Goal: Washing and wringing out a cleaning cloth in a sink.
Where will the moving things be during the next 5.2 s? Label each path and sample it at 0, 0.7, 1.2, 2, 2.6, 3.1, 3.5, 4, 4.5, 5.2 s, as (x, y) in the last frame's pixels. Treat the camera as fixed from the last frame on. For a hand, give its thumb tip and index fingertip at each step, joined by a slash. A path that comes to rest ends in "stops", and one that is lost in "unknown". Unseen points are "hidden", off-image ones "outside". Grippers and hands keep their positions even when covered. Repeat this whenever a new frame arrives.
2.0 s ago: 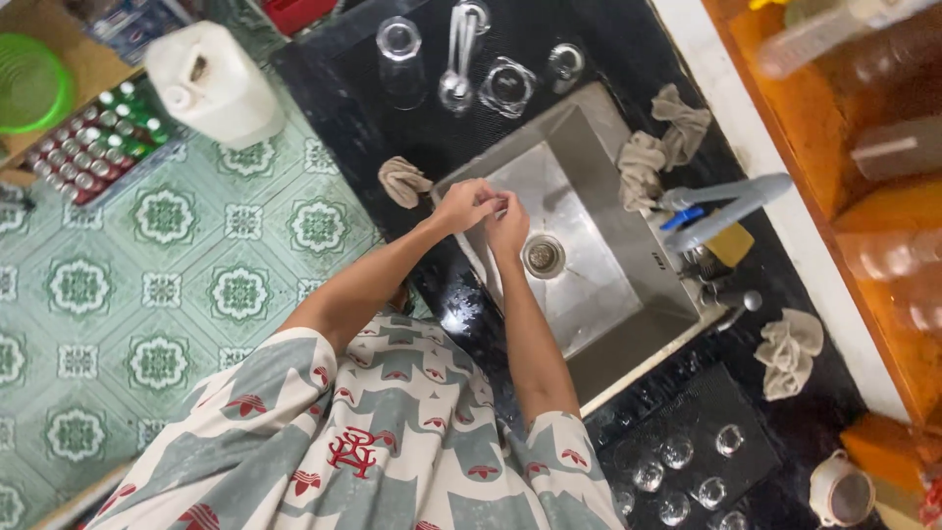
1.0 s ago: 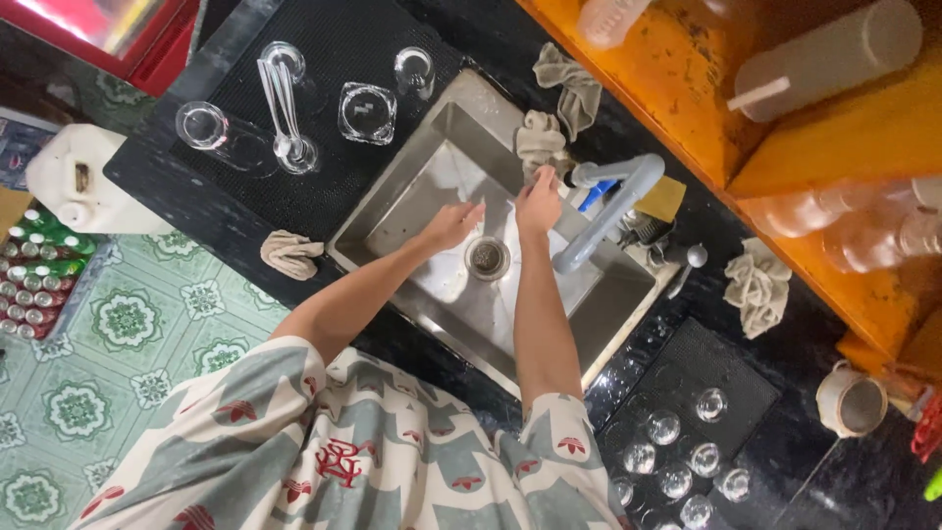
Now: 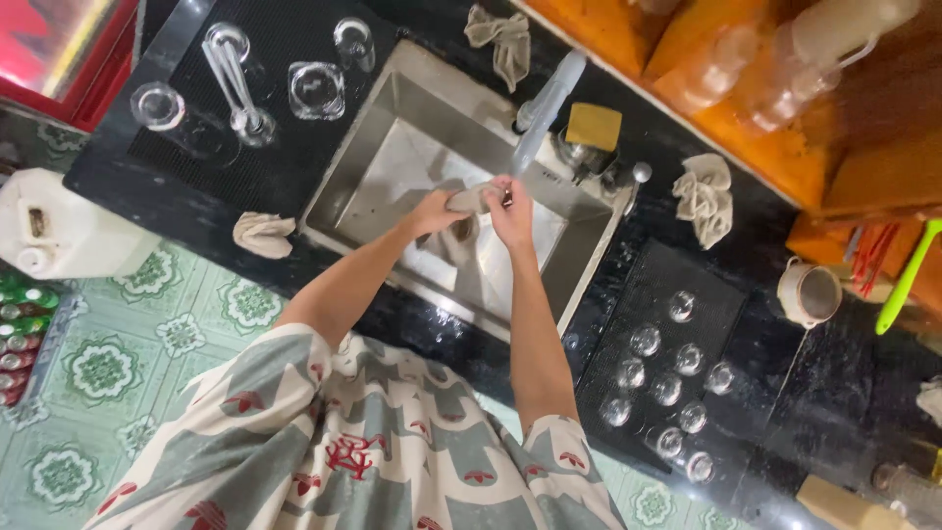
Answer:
beige cleaning cloth: (467, 211) (474, 173) (471, 192) (467, 214) (470, 202) (474, 188) (444, 206) (472, 210) (460, 218) (469, 212)
blue faucet handle: hidden (532, 120) (539, 119) (538, 145) stops
left hand: (471, 219)/(467, 204) (490, 174)/(492, 172) (488, 191)/(487, 182) (463, 220)/(460, 202) (458, 202)/(462, 176) (477, 197)/(481, 157) (426, 197)/(425, 166) (457, 213)/(467, 187) (445, 220)/(446, 205) (462, 230)/(466, 199)
right hand: (488, 193)/(494, 181) (513, 149)/(522, 130) (520, 154)/(532, 147) (475, 217)/(471, 190) (468, 222)/(479, 211) (439, 205)/(448, 193) (463, 219)/(468, 199) (460, 216)/(473, 193) (460, 229)/(469, 200) (480, 211)/(482, 195)

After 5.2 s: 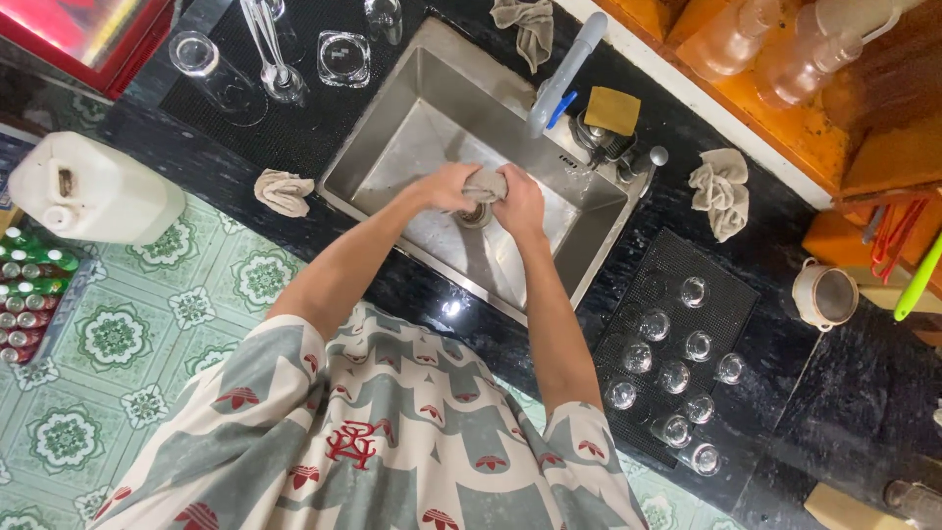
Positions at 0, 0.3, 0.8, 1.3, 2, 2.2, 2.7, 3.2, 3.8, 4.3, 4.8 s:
beige cleaning cloth: (484, 185) (490, 194) (488, 205) (486, 199) (464, 219) (467, 230) (470, 217) (472, 195) (451, 196) (458, 219) (476, 193)
left hand: (475, 210)/(481, 180) (487, 194)/(492, 174) (478, 200)/(492, 184) (474, 205)/(492, 185) (458, 188)/(490, 229) (475, 194)/(501, 223) (486, 231)/(482, 225) (473, 201)/(461, 158) (465, 199)/(452, 187) (481, 219)/(463, 210) (478, 202)/(477, 186)
right hand: (495, 190)/(498, 173) (482, 216)/(494, 168) (463, 229)/(468, 194) (452, 210)/(469, 181) (474, 206)/(462, 182) (479, 214)/(462, 188) (485, 201)/(467, 167) (468, 199)/(466, 160) (477, 198)/(480, 136) (472, 202)/(457, 173) (484, 183)/(473, 150)

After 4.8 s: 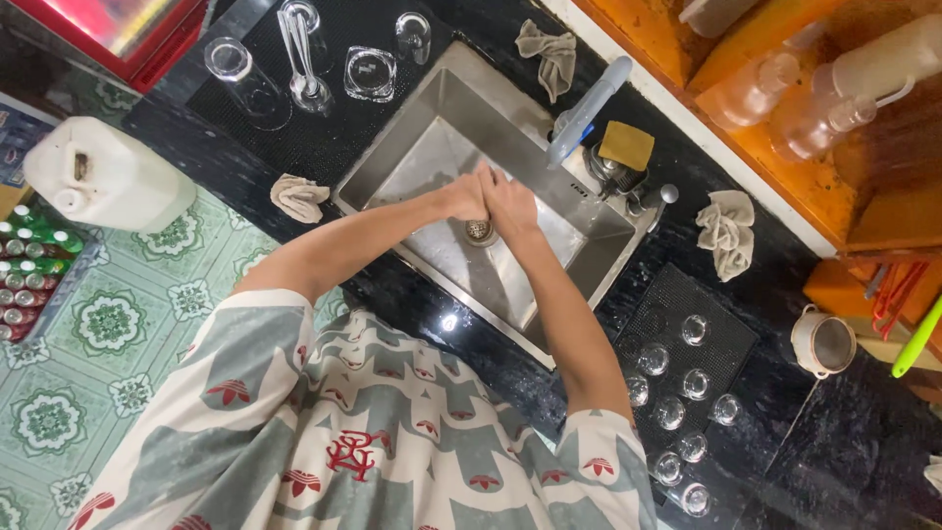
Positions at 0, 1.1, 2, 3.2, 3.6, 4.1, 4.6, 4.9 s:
beige cleaning cloth: (484, 203) (488, 209) (268, 152) stops
grey-beige cleaning cloth: (549, 57) (549, 57) (549, 57) (511, 78) (498, 184) (507, 184) (514, 182) (519, 191)
blue faucet handle: (583, 135) (583, 135) (583, 135) (583, 135) (577, 146) (571, 155) (573, 157) (571, 164)
left hand: (485, 213)/(485, 197) (482, 216)/(483, 187) (335, 168)/(325, 138) (442, 174)/(445, 141) (484, 194)/(488, 185) (504, 189)/(505, 182) (514, 188)/(509, 184) (510, 205)/(515, 183)
right hand: (493, 194)/(485, 161) (492, 212)/(486, 170) (316, 161)/(315, 133) (486, 133)/(496, 133) (500, 197)/(513, 185) (536, 165)/(555, 158) (544, 161)/(552, 163) (548, 162)/(554, 161)

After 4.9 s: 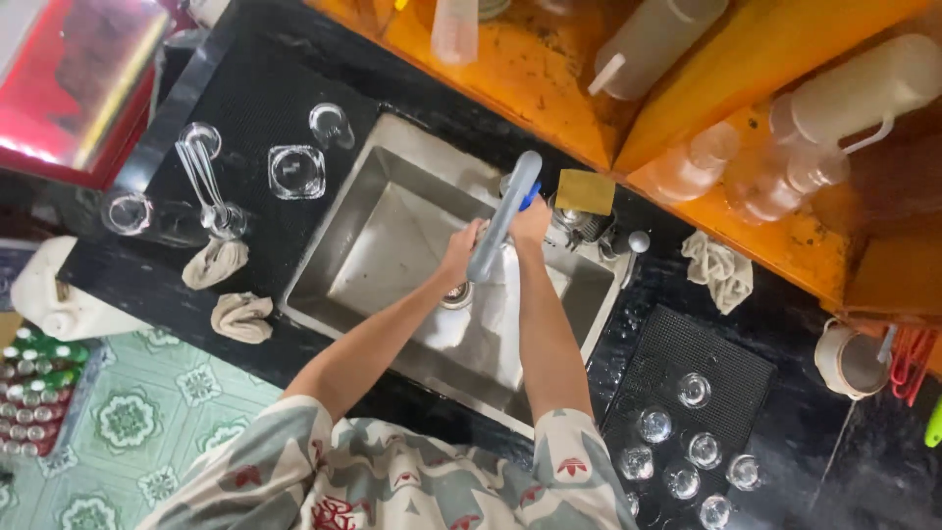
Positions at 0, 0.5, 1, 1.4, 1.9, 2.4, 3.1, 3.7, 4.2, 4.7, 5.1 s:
grey-beige cleaning cloth: (480, 231) (470, 220) (467, 220) (465, 226) (459, 222) (477, 251) (500, 238) (456, 215) (482, 210) (474, 233) (454, 247)
blue faucet handle: (530, 194) (531, 175) (526, 175) (525, 193) stops
left hand: (481, 240)/(483, 216) (472, 222)/(473, 209) (469, 224)/(472, 213) (474, 218)/(479, 219) (447, 237)/(439, 229) (468, 213)/(498, 226) (500, 228)/(506, 220) (448, 209)/(457, 198) (493, 262)/(470, 209) (489, 239)/(490, 232) (462, 229)/(468, 232)
right hand: (513, 189)/(520, 186) (508, 183)/(531, 172) (514, 189)/(525, 188) (469, 251)/(475, 242) (494, 221)/(493, 218) (480, 231)/(475, 222) (515, 243)/(515, 241) (483, 222)/(483, 219) (494, 211)/(498, 190) (494, 226)/(499, 216) (455, 203)/(473, 227)

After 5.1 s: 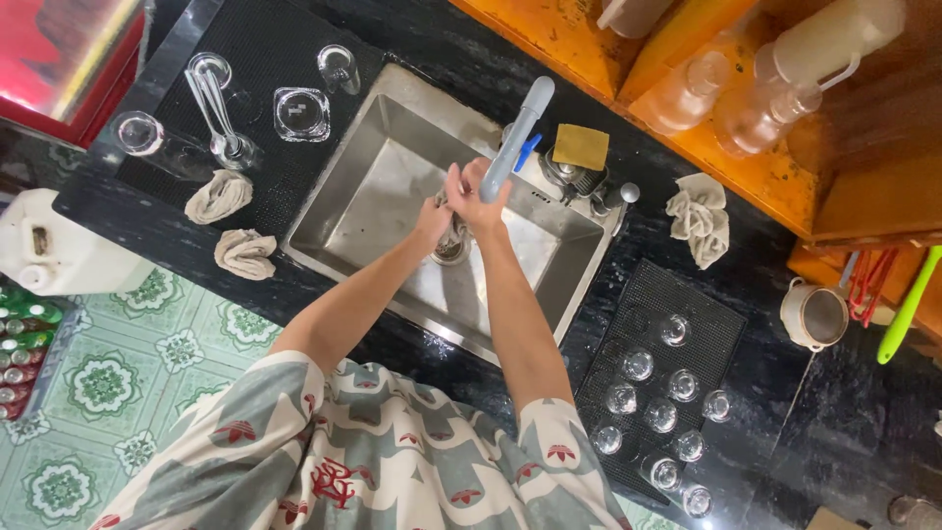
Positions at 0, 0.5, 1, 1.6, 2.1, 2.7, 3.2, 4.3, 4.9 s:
grey-beige cleaning cloth: (449, 213) (443, 202) (488, 209) (469, 210) (456, 219) (454, 227) (458, 226) (450, 269) (462, 242)
left hand: (457, 196)/(463, 199) (454, 198)/(449, 201) (506, 185)/(501, 192) (483, 205)/(474, 201) (446, 237)/(455, 207) (460, 256)/(455, 208) (452, 232)/(452, 198) (445, 240)/(472, 277) (451, 247)/(461, 230)
right hand: (455, 161)/(472, 185) (463, 171)/(471, 188) (524, 166)/(520, 173) (531, 144)/(514, 164) (446, 231)/(468, 189) (461, 233)/(458, 211) (460, 250)/(468, 225) (461, 254)/(454, 240) (461, 249)/(461, 222)

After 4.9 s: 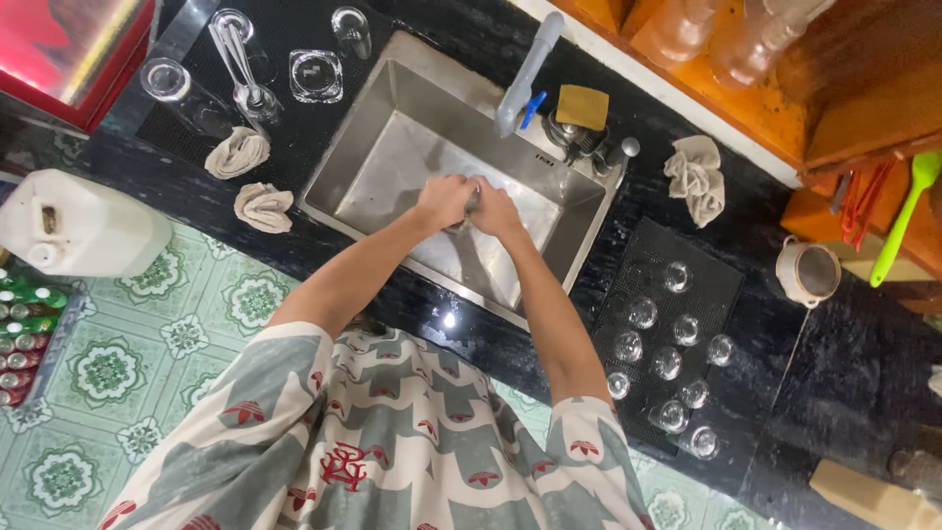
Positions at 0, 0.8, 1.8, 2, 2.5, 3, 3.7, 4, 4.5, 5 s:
grey-beige cleaning cloth: (471, 202) (435, 212) (454, 202) (453, 204) (442, 197) (451, 205) (458, 208) (460, 211) (437, 215) (422, 213)
left hand: (460, 208)/(470, 191) (456, 215)/(436, 213) (445, 205)/(443, 193) (446, 208)/(445, 187) (453, 203)/(441, 200) (461, 218)/(449, 213) (455, 205)/(460, 188) (455, 204)/(458, 192) (426, 222)/(428, 205) (410, 220)/(415, 206)
right hand: (471, 208)/(470, 182) (455, 201)/(443, 175) (458, 206)/(450, 168) (450, 213)/(451, 177) (459, 199)/(457, 154) (461, 188)/(452, 171) (456, 208)/(457, 182) (456, 214)/(460, 191) (426, 227)/(428, 208) (413, 230)/(414, 213)

